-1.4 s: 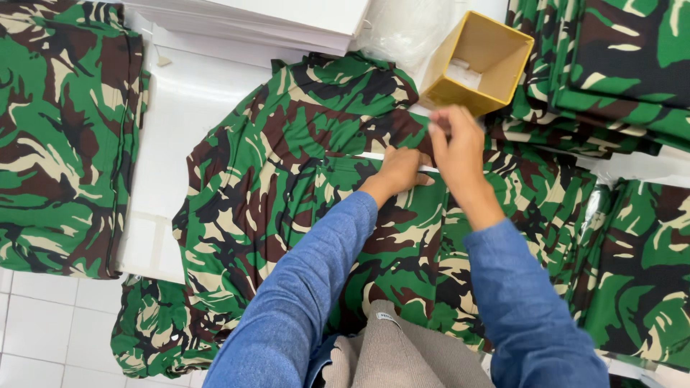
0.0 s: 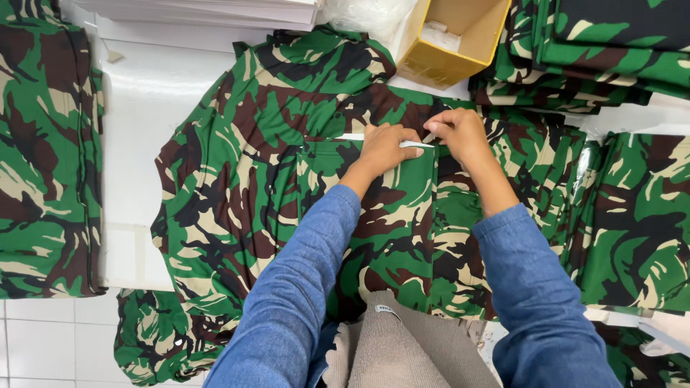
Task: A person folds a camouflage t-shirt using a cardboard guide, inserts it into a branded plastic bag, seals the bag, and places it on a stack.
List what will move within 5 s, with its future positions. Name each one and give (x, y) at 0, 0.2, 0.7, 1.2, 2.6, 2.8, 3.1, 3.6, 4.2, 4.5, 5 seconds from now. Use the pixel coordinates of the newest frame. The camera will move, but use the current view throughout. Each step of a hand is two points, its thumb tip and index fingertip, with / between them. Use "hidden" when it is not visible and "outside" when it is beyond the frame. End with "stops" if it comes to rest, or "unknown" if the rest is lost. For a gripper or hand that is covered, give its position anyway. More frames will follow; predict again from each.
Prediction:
folded camouflage t-shirt with white cardboard insert: (369, 221) (369, 221) (368, 220) (368, 217) (352, 218) stops
small clear plastic clip: hidden hidden hidden hidden hidden hidden hidden hidden (309, 140) (309, 136) (296, 149)
left hand: (422, 159)/(420, 154) (423, 159)/(420, 154) (422, 158)/(417, 153) (422, 157)/(416, 152) (310, 152)/(302, 159) (301, 147)/(306, 145) (305, 151)/(308, 152) (302, 152)/(305, 152) (306, 156)/(307, 148) (303, 158)/(305, 151) (302, 160)/(298, 151)
right hand: (430, 129)/(427, 127) (427, 137)/(425, 130) (425, 145)/(421, 140) (424, 155)/(421, 142) (376, 150)/(386, 149) (370, 4)/outside outside (372, 2)/outside (313, 140)/(311, 138) (313, 132)/(312, 132) (302, 149)/(303, 149)

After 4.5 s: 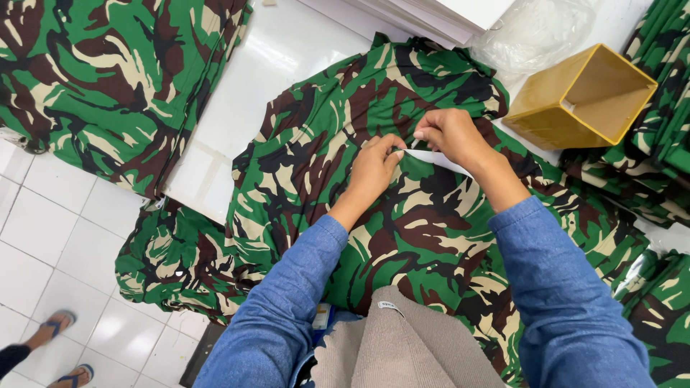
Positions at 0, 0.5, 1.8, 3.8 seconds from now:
folded camouflage t-shirt with white cardboard insert: (420, 232) (420, 230) (509, 283) hidden
small clear plastic clip: (414, 142) (397, 149) hidden hidden
left hand: (401, 159)/(405, 154) (397, 160)/(397, 151) (484, 294)/(490, 277) (269, 122)/(264, 105)
right hand: (420, 140)/(418, 140) (402, 151)/(403, 151) (484, 365)/(491, 351) (555, 254)/(551, 242)

